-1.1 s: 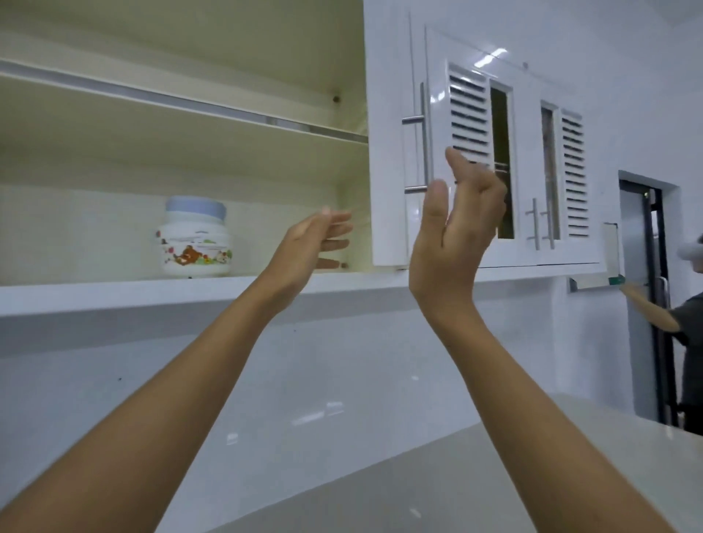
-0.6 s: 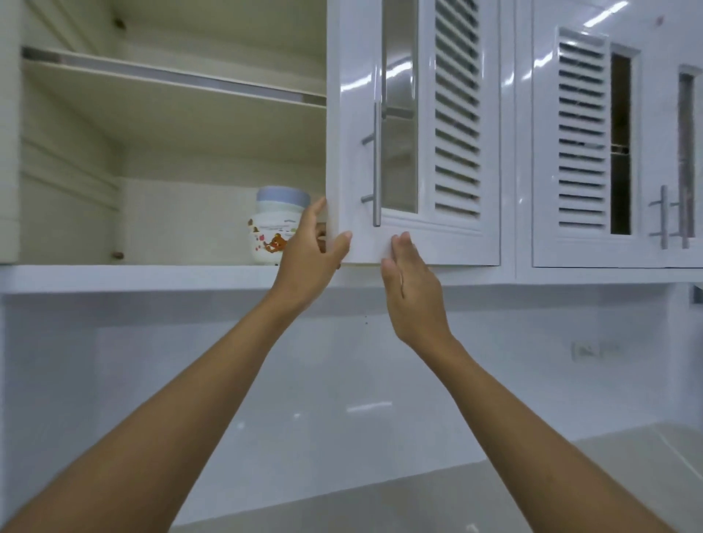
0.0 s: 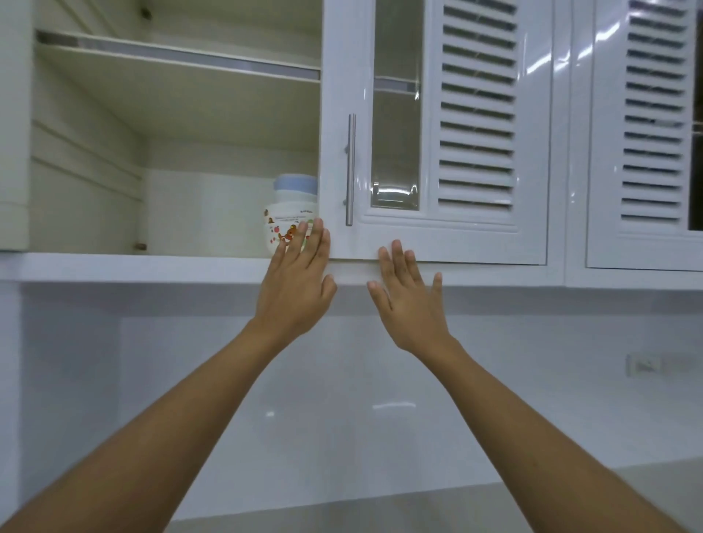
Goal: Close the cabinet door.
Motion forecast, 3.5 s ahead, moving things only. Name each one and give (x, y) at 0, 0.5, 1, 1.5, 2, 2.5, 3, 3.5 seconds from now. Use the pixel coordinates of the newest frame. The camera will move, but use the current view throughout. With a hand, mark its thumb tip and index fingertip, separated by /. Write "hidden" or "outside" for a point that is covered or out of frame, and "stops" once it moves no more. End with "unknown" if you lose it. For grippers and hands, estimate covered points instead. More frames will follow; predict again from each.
white louvered cabinet door with glass pane: (436, 132) (380, 154) stops
white louvered cabinet door with glass pane: (14, 126) (14, 126) (14, 126) (14, 126) outside outside (173, 95) (176, 116)
left hand: (327, 273)/(320, 227) (296, 256)/(303, 244) outside unknown
right hand: (374, 281)/(386, 247) (365, 275)/(361, 265) (109, 248)/(93, 227) outside outside outside (220, 253)/(222, 239) (318, 285)/(314, 238)

